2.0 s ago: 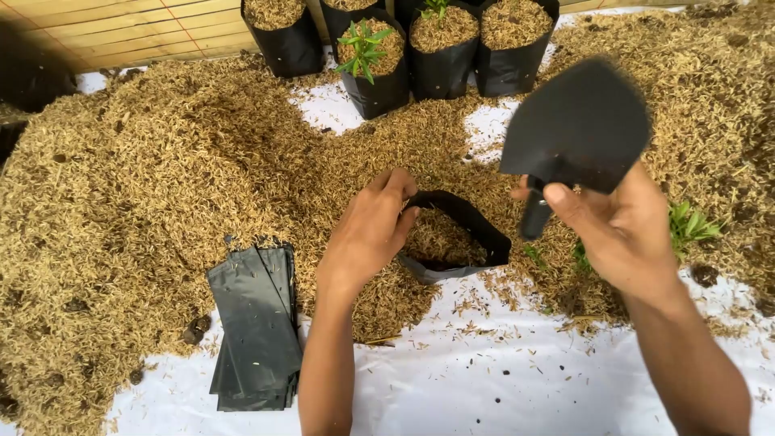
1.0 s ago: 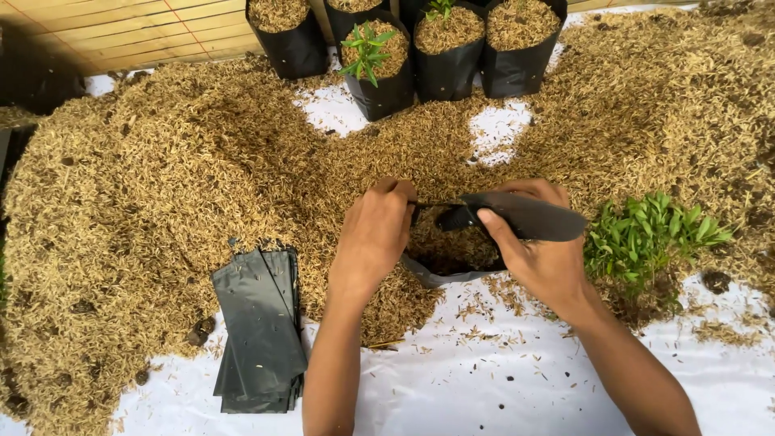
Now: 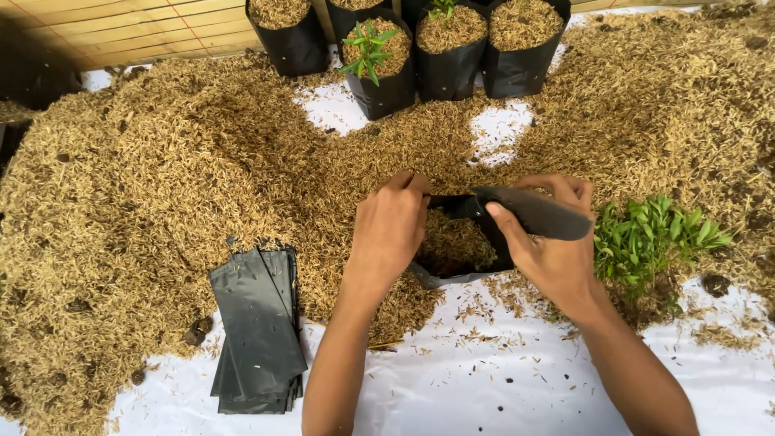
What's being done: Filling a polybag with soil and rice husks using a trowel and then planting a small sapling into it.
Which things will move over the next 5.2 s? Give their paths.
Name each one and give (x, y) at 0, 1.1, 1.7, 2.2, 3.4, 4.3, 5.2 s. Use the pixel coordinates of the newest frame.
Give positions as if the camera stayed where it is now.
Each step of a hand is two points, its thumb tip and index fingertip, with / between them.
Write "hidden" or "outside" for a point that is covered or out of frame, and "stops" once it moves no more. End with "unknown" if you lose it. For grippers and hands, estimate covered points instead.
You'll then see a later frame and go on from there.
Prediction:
black hand trowel: (518, 211) (555, 217) (520, 229) (504, 220) (508, 219) (501, 95) (544, 108)
left hand: (419, 198)/(424, 197) (422, 285)/(433, 268) (418, 297)/(432, 292) (414, 235)/(423, 233) (419, 216)/(433, 202) (414, 224)/(414, 213) (409, 222)/(407, 228)
right hand: (493, 203)/(499, 206) (535, 223)/(534, 218) (496, 239)/(494, 217) (485, 226)/(477, 222) (491, 222)/(498, 203) (511, 92)/(511, 89) (558, 108)/(560, 91)

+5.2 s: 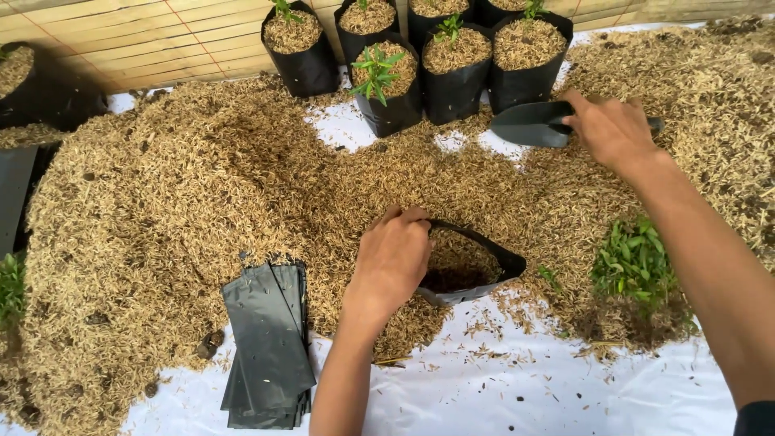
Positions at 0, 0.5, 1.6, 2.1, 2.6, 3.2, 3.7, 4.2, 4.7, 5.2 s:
black hand trowel: (552, 125) (497, 165) (519, 212) (559, 136) (477, 171) (534, 161) (517, 219) (593, 226) (578, 233) (508, 244)
open black polybag: (466, 262) (463, 258) (463, 276) (463, 267) (465, 264) (466, 268) (464, 269) (467, 270) (471, 270) (454, 272)
left hand: (417, 240)/(415, 246) (424, 230)/(428, 211) (406, 233)/(414, 228) (416, 246)/(414, 245) (421, 244)/(421, 237) (409, 240)/(418, 228) (412, 233)/(419, 225) (414, 243)/(428, 231) (410, 241)/(434, 229) (402, 240)/(437, 226)
right hand: (565, 124)/(568, 107) (503, 159)/(483, 146) (540, 191)/(494, 156) (587, 149)/(573, 92) (482, 168)/(465, 147) (534, 155)/(517, 124) (525, 195)/(537, 163) (522, 232)/(518, 207) (541, 234)/(524, 213) (483, 240)/(470, 221)

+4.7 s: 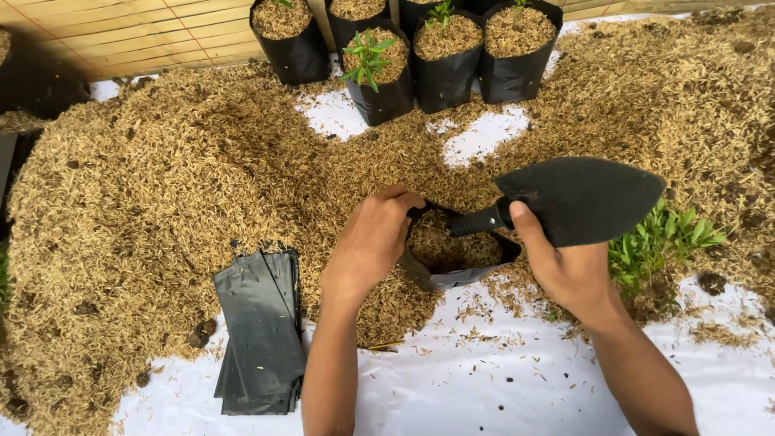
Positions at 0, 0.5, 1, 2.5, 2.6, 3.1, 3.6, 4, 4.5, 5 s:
black hand trowel: (557, 206) (492, 217) (494, 228) (496, 224) (494, 232) (531, 215) (511, 212) (619, 199) (488, 206) (495, 194)
open black polybag: (458, 247) (442, 250) (437, 247) (440, 247) (439, 247) (449, 246) (450, 246) (455, 244) (452, 245) (452, 235)
left hand: (399, 220)/(422, 208) (391, 220)/(425, 207) (389, 222)/(423, 206) (382, 228)/(428, 202) (383, 227)/(425, 201) (379, 230)/(424, 205) (384, 228)/(421, 208) (398, 232)/(394, 227) (401, 233)/(400, 215) (411, 224)/(408, 203)
right hand: (523, 207)/(507, 188) (468, 214)/(456, 197) (480, 239)/(463, 234) (466, 223)/(462, 212) (467, 238)/(462, 223) (507, 222)/(498, 204) (495, 215)/(495, 200) (583, 203)/(630, 161) (496, 236)/(482, 195) (486, 222)/(480, 178)

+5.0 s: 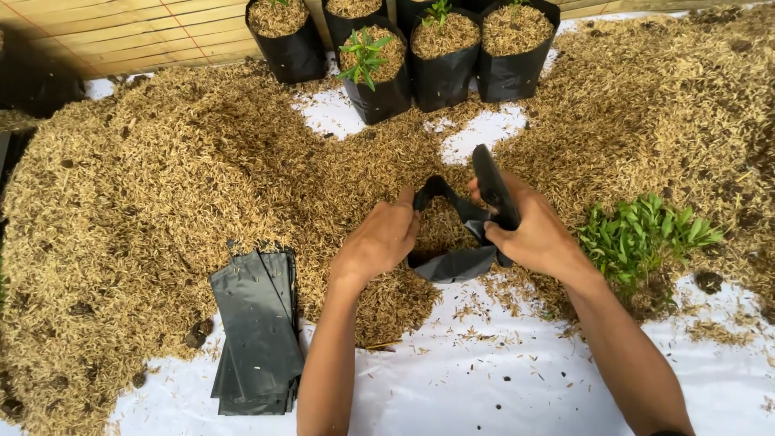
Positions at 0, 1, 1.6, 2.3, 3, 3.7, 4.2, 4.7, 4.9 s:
black hand trowel: (494, 194) (498, 216) (497, 204) (513, 224) (516, 229) (500, 227) (534, 217) (456, 210) (494, 138)
left hand: (410, 223)/(406, 202) (421, 206)/(421, 195) (410, 208)/(413, 207) (408, 209)/(413, 203) (401, 219)/(407, 202) stops
right hand: (485, 222)/(478, 177) (484, 203)/(470, 193) (479, 201)/(459, 190) (489, 224)/(465, 216) (495, 238)/(487, 224) (479, 221)/(460, 206) (509, 216)/(493, 199) (451, 235)/(449, 205) (475, 199)/(497, 157)

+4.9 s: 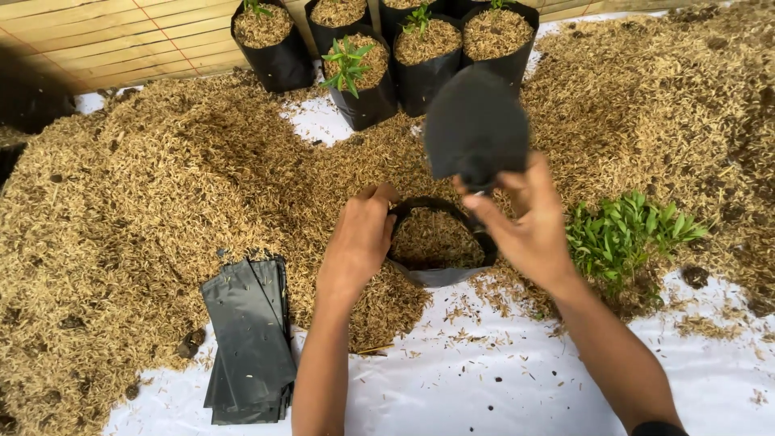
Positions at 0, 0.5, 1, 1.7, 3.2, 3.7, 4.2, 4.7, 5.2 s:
black hand trowel: (476, 139) (498, 123) (421, 153) (480, 132) (526, 213) (575, 194) (541, 200) (566, 141) (505, 208)
left hand: (386, 219)/(397, 200) (384, 221)/(395, 202) (390, 218)/(392, 202) (394, 217)/(393, 206) (388, 212)/(396, 203) (403, 231)/(420, 226) (404, 233)/(417, 219) (410, 232)/(434, 224) (402, 215)/(412, 209)
right hand: (461, 199)/(479, 157) (526, 131)/(519, 120) (433, 155)/(421, 145) (496, 139)/(490, 123) (545, 222)/(551, 192) (600, 199)/(593, 174) (565, 199)/(570, 161) (533, 189)/(541, 145) (485, 216)/(483, 212)

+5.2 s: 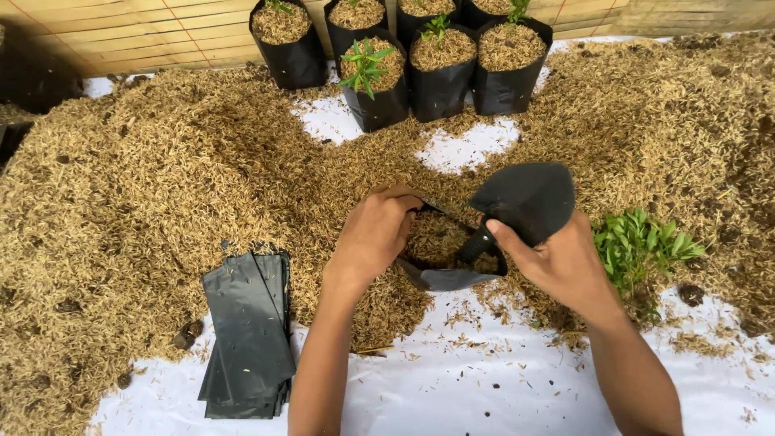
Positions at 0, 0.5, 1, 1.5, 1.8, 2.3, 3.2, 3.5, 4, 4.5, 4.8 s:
black hand trowel: (515, 211) (513, 214) (493, 219) (491, 235) (496, 236) (504, 224) (508, 212) (512, 224) (508, 210) (487, 223) (485, 238)
left hand: (409, 213)/(419, 208) (406, 215)/(425, 204) (398, 208)/(404, 196) (400, 208)/(407, 194) (401, 208)/(408, 193) (415, 273)/(422, 193) (401, 221)/(402, 211) (398, 215)/(400, 213) (402, 215)/(405, 215) (394, 206)/(395, 206) (396, 206)/(398, 206)
right hand: (494, 218)/(493, 213) (481, 202)/(480, 213) (459, 215)/(456, 214) (464, 242)/(458, 233) (472, 250)/(463, 240) (489, 239)/(483, 228) (478, 203)/(482, 217) (481, 219)/(477, 219) (474, 204)/(469, 200) (458, 218)/(453, 214) (452, 233)/(451, 239)

